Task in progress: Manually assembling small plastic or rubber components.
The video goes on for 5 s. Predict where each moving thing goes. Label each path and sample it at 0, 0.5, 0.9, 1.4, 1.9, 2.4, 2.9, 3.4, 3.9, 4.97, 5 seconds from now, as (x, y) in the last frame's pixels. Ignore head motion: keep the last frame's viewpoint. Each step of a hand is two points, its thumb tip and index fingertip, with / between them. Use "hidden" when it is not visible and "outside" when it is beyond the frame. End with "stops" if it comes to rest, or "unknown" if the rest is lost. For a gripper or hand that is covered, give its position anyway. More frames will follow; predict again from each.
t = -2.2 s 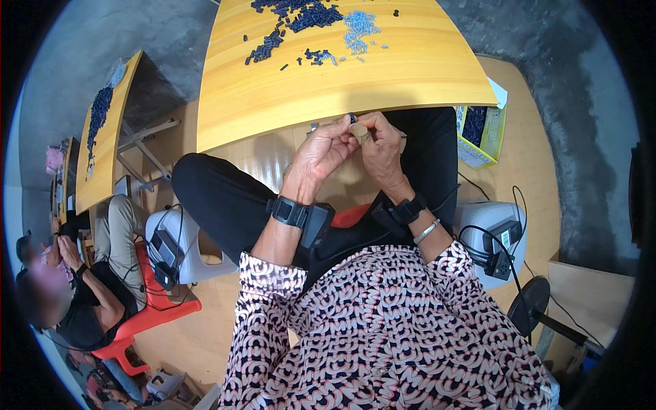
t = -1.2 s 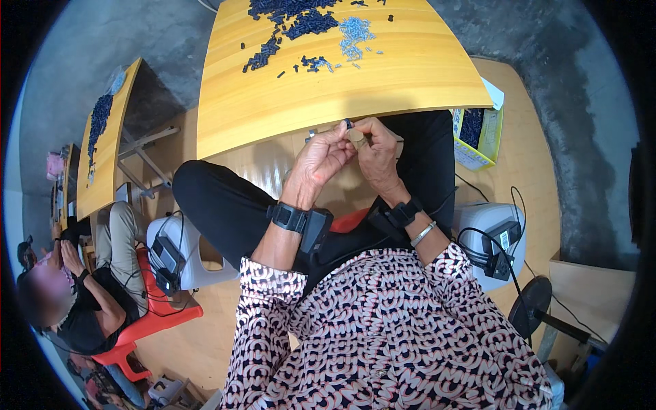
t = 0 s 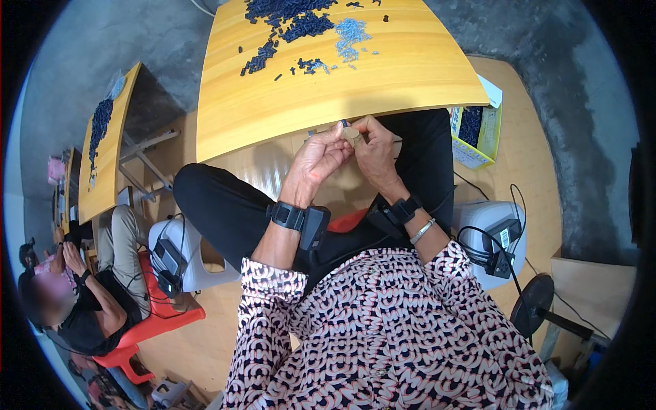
dark blue plastic sleeve: (344, 124) (354, 129) (487, 93) hidden hidden hidden hidden hidden hidden hidden hidden
dark blue plastic sleeve: hidden hidden hidden hidden hidden hidden hidden hidden (286, 78) (314, 115) (314, 115)
left hand: (338, 124)/(344, 123) (346, 128)/(352, 130) (351, 129)/(362, 131) (355, 140)/(366, 142) (348, 131)/(362, 132) (339, 127)/(351, 129) (340, 127)/(352, 128) (339, 125)/(351, 127) (280, 109)/(289, 100) (304, 115)/(312, 108) (304, 115)/(313, 108)
right hand: (350, 132)/(353, 133) (357, 143)/(358, 135) (485, 103)/(484, 102) (520, 105)/(521, 103) (321, 34)/(319, 31) (265, 62)/(265, 63) (269, 58)/(269, 56) (271, 64)/(272, 63) (297, 81)/(291, 69) (375, 64)/(372, 63) (380, 57)/(377, 56)

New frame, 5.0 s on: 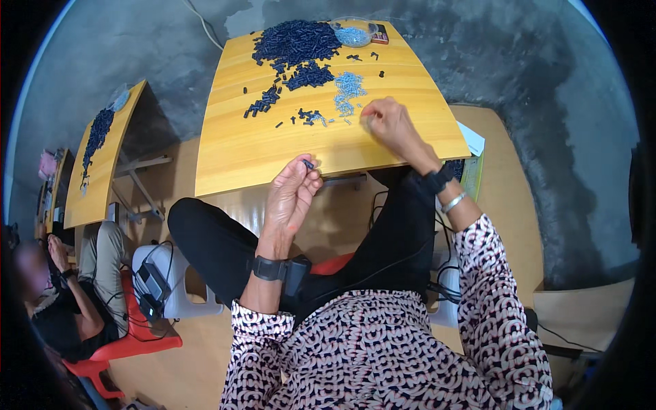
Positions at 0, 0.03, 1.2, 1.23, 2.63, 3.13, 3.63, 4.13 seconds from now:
small light blue insert: hidden hidden hidden hidden (363, 91) (314, 165) stops
right hand: (366, 119)/(364, 118) (371, 112)/(369, 111) (366, 100)/(366, 99) (366, 100)/(366, 99) (368, 95)/(367, 96) (327, 170)/(322, 162) stops

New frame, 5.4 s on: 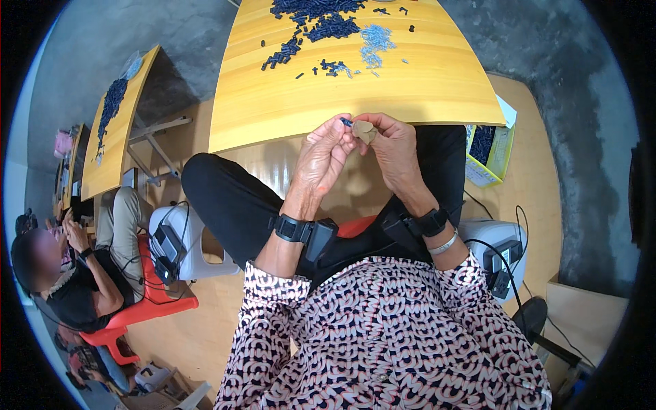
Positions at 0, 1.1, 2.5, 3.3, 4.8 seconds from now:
dark blue plastic sleeve: (346, 122) (327, 112) stops
left hand: (338, 123)/(348, 117) (320, 113)/(329, 106) stops
right hand: (359, 124)/(354, 122) (357, 82)/(356, 83) (326, 53)/(335, 56) (327, 56)/(329, 57) (331, 53)/(328, 51)

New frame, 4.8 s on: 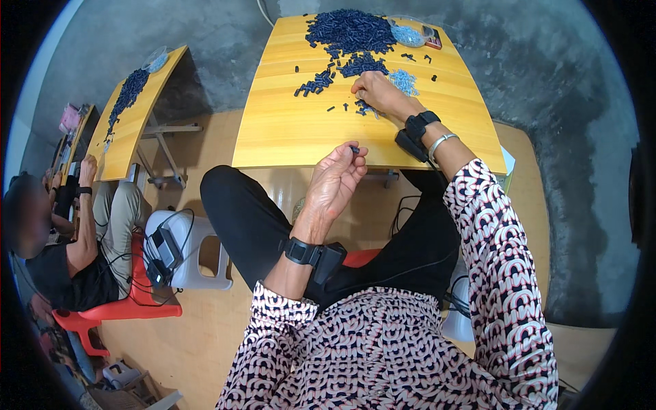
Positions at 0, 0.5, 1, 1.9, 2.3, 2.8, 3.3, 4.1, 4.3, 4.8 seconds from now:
dark blue plastic sleeve: (355, 150) (351, 147) (351, 146) (362, 155) (365, 158) (371, 166) (374, 168) stops
small dark plastic plug: hidden (364, 82) (369, 145) (371, 160) (377, 166) (379, 174) (377, 174) (377, 177) stops
left hand: (347, 148)/(356, 145) (343, 145)/(353, 143) (342, 146)/(351, 143) (356, 153)/(364, 152) (359, 156)/(368, 156) (365, 162)/(373, 161) (368, 165)/(376, 162) (369, 170)/(375, 163) stops
right hand: (359, 91)/(356, 89) (373, 85)/(372, 84) (379, 149)/(374, 142) (383, 167)/(377, 157) (386, 176)/(383, 167) (381, 182)/(384, 175) (382, 184)/(382, 176) (378, 184)/(382, 179) stops

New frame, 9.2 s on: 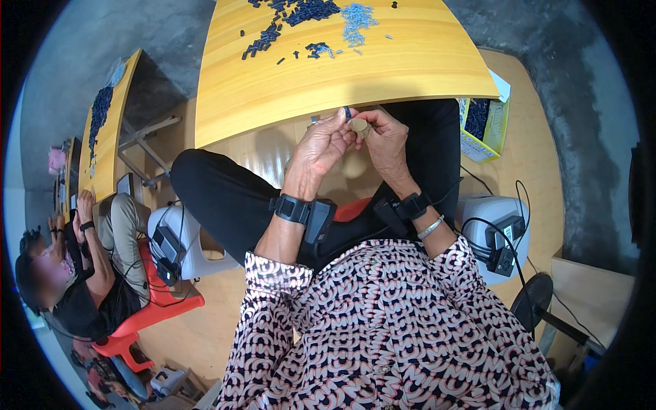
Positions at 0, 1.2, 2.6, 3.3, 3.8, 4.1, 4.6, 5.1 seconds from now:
right hand: (355, 120)/(354, 119) (354, 119)/(356, 120) (355, 118)/(355, 120) (355, 118)/(355, 121) (359, 117)/(357, 114) (357, 119)/(356, 117) (362, 123)/(361, 115) (359, 128)/(354, 104)

